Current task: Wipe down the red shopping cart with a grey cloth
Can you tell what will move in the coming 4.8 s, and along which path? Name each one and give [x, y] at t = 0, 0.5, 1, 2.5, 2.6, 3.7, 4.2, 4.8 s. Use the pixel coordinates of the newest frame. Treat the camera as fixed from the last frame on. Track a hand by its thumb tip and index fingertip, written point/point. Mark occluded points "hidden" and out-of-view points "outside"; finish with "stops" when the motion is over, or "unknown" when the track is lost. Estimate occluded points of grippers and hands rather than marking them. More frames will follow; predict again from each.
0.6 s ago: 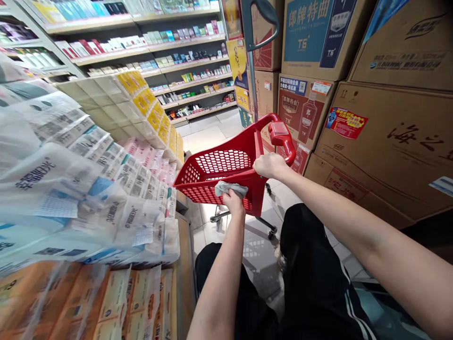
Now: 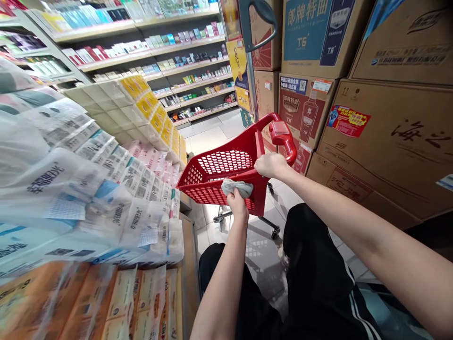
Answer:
grey cloth: [237, 187] [244, 187] [249, 174] [247, 179] [243, 182] [220, 188] [230, 185] [195, 199]
left hand: [235, 187]/[237, 184] [243, 189]/[244, 186] [250, 177]/[254, 168] [246, 182]/[249, 172] [241, 184]/[244, 176] [218, 191]/[220, 189] [228, 188]/[229, 187] [194, 202]/[193, 194]
right hand: [259, 164]/[261, 167] [260, 164]/[262, 167] [259, 163]/[262, 165] [270, 158]/[275, 162] [271, 158]/[277, 162] [272, 157]/[279, 160] [245, 171]/[254, 171] [246, 172]/[255, 174]

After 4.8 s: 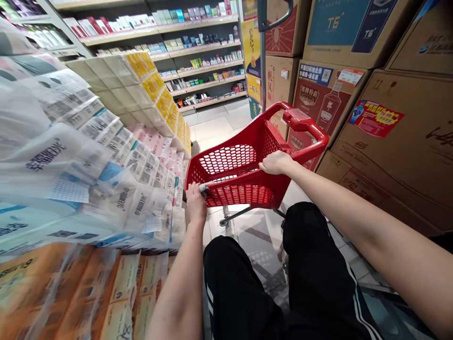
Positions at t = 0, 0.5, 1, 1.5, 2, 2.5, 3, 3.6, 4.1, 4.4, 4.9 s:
grey cloth: [202, 189] [225, 195] [230, 190] [236, 190] [235, 191] [242, 194] [241, 196] [229, 195] [221, 193] [223, 194] [216, 189]
left hand: [202, 193]/[201, 183] [229, 194]/[229, 191] [232, 189]/[233, 189] [239, 189]/[239, 187] [236, 191]/[235, 186] [245, 193]/[243, 187] [237, 195]/[237, 191] [229, 193]/[232, 192] [220, 193]/[220, 189] [224, 194]/[226, 192] [220, 192]/[220, 186]

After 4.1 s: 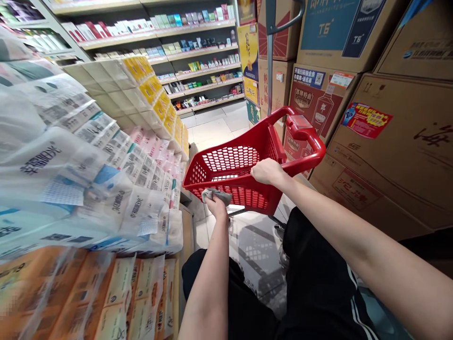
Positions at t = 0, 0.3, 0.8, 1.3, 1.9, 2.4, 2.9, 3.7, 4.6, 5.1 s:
grey cloth: [216, 195] [218, 196] [211, 192] [234, 172] [225, 183] [221, 186] [228, 186] [240, 178] [222, 185] [216, 192]
left hand: [215, 195]/[215, 191] [219, 196]/[222, 194] [215, 194]/[215, 189] [235, 184]/[238, 176] [225, 184]/[226, 183] [225, 188]/[225, 180] [225, 189]/[228, 181] [238, 182]/[239, 177] [222, 188]/[224, 182] [223, 190]/[225, 184]
right hand: [254, 171]/[257, 175] [253, 169]/[258, 173] [253, 170]/[256, 174] [255, 170]/[260, 174] [258, 170]/[262, 175] [260, 169]/[265, 173] [264, 165]/[272, 168] stops

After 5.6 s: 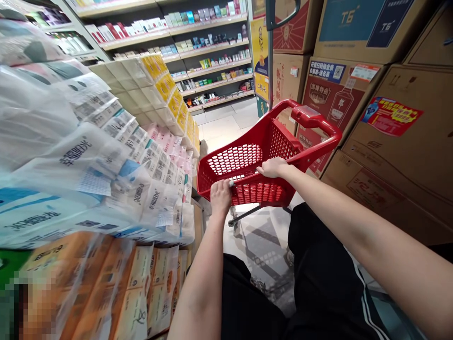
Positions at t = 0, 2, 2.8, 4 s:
red shopping cart: [256, 165] hidden [260, 166] [265, 163]
grey cloth: [230, 184] [229, 189] [214, 196] [214, 198]
left hand: [229, 187]/[230, 180] [237, 186]/[239, 179] [225, 190]/[227, 184] [219, 198]/[219, 196]

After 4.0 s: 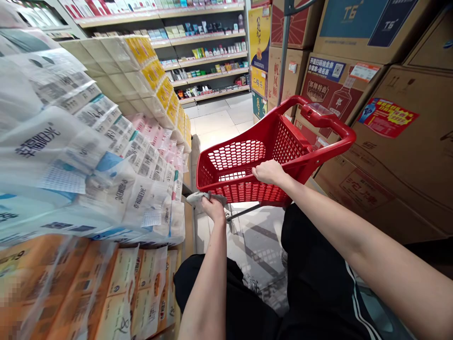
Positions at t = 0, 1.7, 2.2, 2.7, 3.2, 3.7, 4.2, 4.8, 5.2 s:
grey cloth: [205, 198] hidden hidden [219, 206] [206, 190] [234, 189] [234, 190] [210, 196] [221, 202]

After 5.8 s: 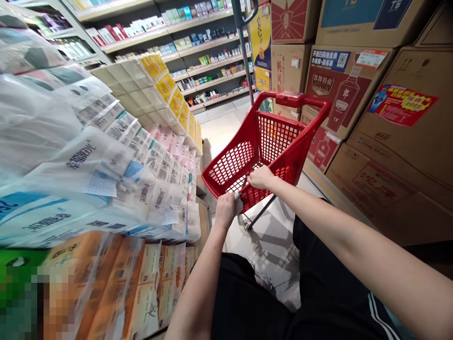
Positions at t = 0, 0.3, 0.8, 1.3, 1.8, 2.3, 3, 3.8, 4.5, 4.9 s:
red shopping cart: [259, 161] [259, 162] [260, 164] [260, 162] [267, 159] [276, 159] [272, 160] [270, 158] [259, 161] [257, 161]
grey cloth: [237, 202] [239, 201] [225, 204] [226, 199] [228, 195] [225, 187] [225, 192] [234, 194] [216, 193] [223, 193]
left hand: [237, 199]/[236, 196] [233, 193]/[233, 197] [210, 207]/[214, 203] unknown
right hand: [249, 176]/[254, 179] [245, 182]/[250, 182] [245, 184]/[251, 186] [248, 185]/[252, 188] [250, 182]/[254, 185] [252, 182]/[258, 185] [250, 184]/[254, 187] [253, 180]/[259, 184] [246, 188]/[250, 192] [248, 188]/[254, 191]

